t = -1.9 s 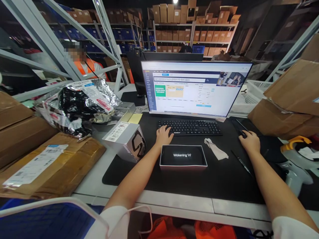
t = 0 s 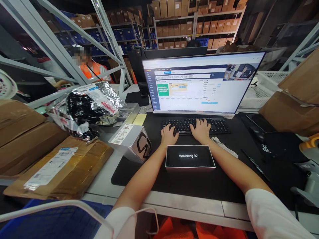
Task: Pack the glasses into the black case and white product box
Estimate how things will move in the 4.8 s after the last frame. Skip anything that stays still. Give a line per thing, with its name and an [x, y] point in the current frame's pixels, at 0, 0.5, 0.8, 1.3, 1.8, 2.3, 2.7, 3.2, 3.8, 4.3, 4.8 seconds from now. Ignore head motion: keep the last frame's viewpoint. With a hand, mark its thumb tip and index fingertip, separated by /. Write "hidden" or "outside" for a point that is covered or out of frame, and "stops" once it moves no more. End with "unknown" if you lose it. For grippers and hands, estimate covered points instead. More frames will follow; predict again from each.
black Wakening case in white tray: [189, 157] [189, 157] [189, 157] [189, 157] [189, 157] [189, 157] [189, 157] [189, 157] [187, 157] [192, 154] [203, 159]
silver-white product box with glasses print: [131, 142] [131, 142] [131, 142] [131, 142] [131, 142] [131, 142] [131, 142] [131, 142] [131, 142] [132, 144] [161, 139]
black computer mouse: [258, 135] [258, 135] [258, 135] [258, 135] [258, 135] [253, 131] [254, 131] [254, 128] [266, 140] stops
left hand: [177, 133]/[175, 127] [177, 133]/[174, 127] [178, 134]/[177, 127] [177, 132]/[176, 125] [176, 131]/[173, 125] [176, 131]/[173, 125] [177, 132]/[173, 126] [166, 122]/[171, 120] [138, 154]/[101, 152] [137, 147]/[107, 150] [153, 142]/[160, 141]
right hand: [191, 124]/[196, 120] [184, 131]/[184, 131] [183, 131]/[184, 127] [185, 129]/[186, 125] [230, 121]/[231, 122] [251, 132]/[250, 127] [251, 132]/[251, 127] [250, 127]/[255, 120] [198, 167]/[191, 141] [201, 165]/[203, 140] [207, 176]/[224, 154]

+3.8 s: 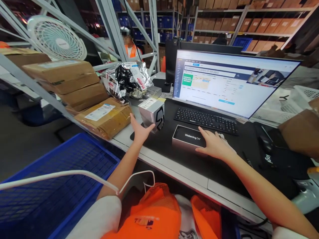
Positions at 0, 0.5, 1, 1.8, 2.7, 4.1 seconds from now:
black Wakening case in white tray: [190, 137] [195, 136] [203, 137] [200, 141] [213, 159] hidden
silver-white product box with glasses print: [152, 113] [151, 114] [174, 117] [173, 118] [232, 128] [214, 141]
left hand: [153, 124]/[130, 113] [154, 118]/[133, 114] [167, 117]/[172, 120] [169, 121]/[157, 117] [220, 143]/[203, 97] [205, 161]/[197, 125]
right hand: [197, 148]/[198, 127] [200, 146]/[208, 127] [202, 151]/[221, 136] [200, 152]/[210, 135] [247, 136]/[229, 111] [216, 157]/[212, 135]

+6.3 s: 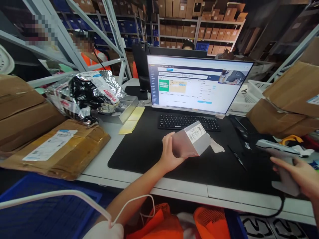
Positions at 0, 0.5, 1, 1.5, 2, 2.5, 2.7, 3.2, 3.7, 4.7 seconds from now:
silver-white product box with glasses print: [191, 141] [185, 134] [184, 135] [185, 135] [185, 135] [185, 134] [184, 134] [183, 135] [183, 135] [177, 137]
gray handheld barcode scanner: [285, 170] [290, 169] [286, 162] stops
black computer mouse: [242, 132] [242, 132] [240, 128] [240, 131] [239, 130] [241, 131] [241, 131] [241, 131] [241, 131] [241, 121]
left hand: [186, 155]/[171, 135] [185, 152]/[165, 131] [183, 153]/[164, 130] [183, 153]/[166, 130] [183, 153]/[167, 130] [183, 152]/[168, 129] [183, 152]/[168, 129] [183, 151]/[167, 129] [183, 151]/[167, 129] [178, 142]/[161, 127]
right hand: [268, 159]/[276, 162] [279, 163]/[289, 167] [236, 128]/[240, 126] [236, 131]/[240, 128] [237, 131]/[239, 128] [239, 130]/[240, 128] [239, 131]/[241, 128] [239, 131]/[240, 128] [239, 130]/[241, 128] [235, 120]/[234, 118]

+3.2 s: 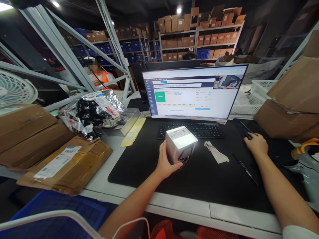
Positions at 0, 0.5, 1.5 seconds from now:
silver-white product box with glasses print: [181, 145] [181, 145] [174, 148]
black computer mouse: [249, 137] [249, 136] [244, 127]
left hand: [181, 163]/[164, 140] [181, 163]/[164, 140] [174, 155]/[158, 138]
right hand: [246, 137]/[248, 133] [246, 136]/[249, 133] [237, 127]/[237, 123]

